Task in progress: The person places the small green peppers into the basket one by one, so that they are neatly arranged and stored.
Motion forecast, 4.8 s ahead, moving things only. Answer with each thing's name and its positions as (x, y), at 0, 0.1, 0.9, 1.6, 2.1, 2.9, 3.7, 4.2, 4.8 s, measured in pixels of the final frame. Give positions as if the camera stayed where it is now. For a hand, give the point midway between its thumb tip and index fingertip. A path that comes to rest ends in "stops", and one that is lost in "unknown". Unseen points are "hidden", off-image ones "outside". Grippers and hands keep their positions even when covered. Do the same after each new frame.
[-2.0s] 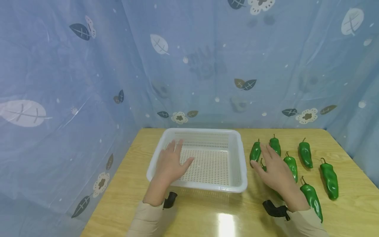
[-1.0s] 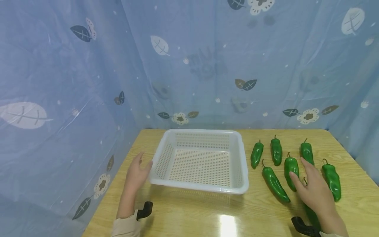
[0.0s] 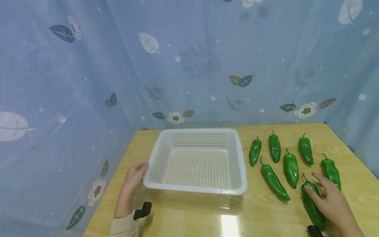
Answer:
green pepper: (313, 205) (311, 204) (308, 202) (308, 202) (308, 202) (308, 202) (302, 196) (287, 188) (268, 172)
right hand: (312, 179) (310, 181) (304, 183) (304, 185) (305, 185) (308, 185) (308, 178) (295, 171) (276, 156)

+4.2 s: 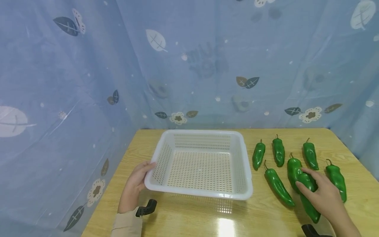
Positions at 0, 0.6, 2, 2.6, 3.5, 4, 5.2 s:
green pepper: (309, 196) (290, 179) (256, 157) (236, 148) (207, 148) (191, 153) (177, 162)
right hand: (301, 176) (282, 160) (247, 140) (227, 133) (200, 136) (185, 142) (174, 153)

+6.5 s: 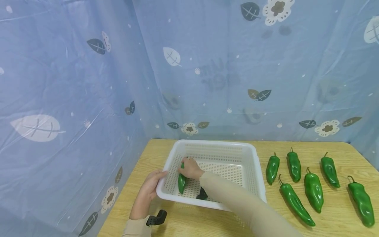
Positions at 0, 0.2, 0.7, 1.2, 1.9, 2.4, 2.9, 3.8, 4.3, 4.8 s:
right hand: (180, 167) (180, 167) (182, 163) (190, 154) (206, 143) (219, 140) (235, 139) (267, 143) (278, 157) (286, 172)

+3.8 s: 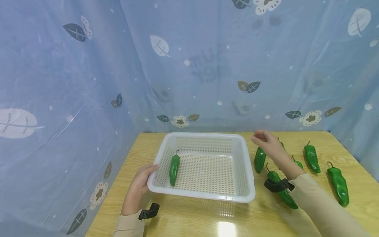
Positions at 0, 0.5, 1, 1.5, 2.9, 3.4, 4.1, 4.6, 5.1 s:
right hand: (256, 135) (266, 148) (273, 162) (275, 169) (269, 175) (270, 175) (271, 174) (271, 172) (271, 166)

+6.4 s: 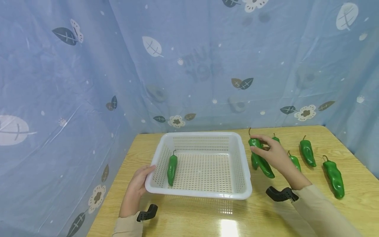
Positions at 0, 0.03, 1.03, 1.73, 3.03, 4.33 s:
long green pepper: (261, 158) (260, 157) (231, 147) (209, 150) (192, 158) (184, 166)
right hand: (253, 142) (252, 141) (224, 132) (202, 137) (186, 146) (179, 157)

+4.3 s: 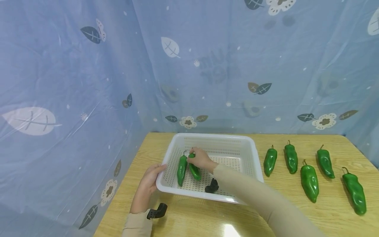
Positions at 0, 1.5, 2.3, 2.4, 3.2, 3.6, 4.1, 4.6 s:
right hand: (189, 157) (188, 160) (189, 157) (190, 156) (216, 127) (246, 120) (276, 125) (304, 134)

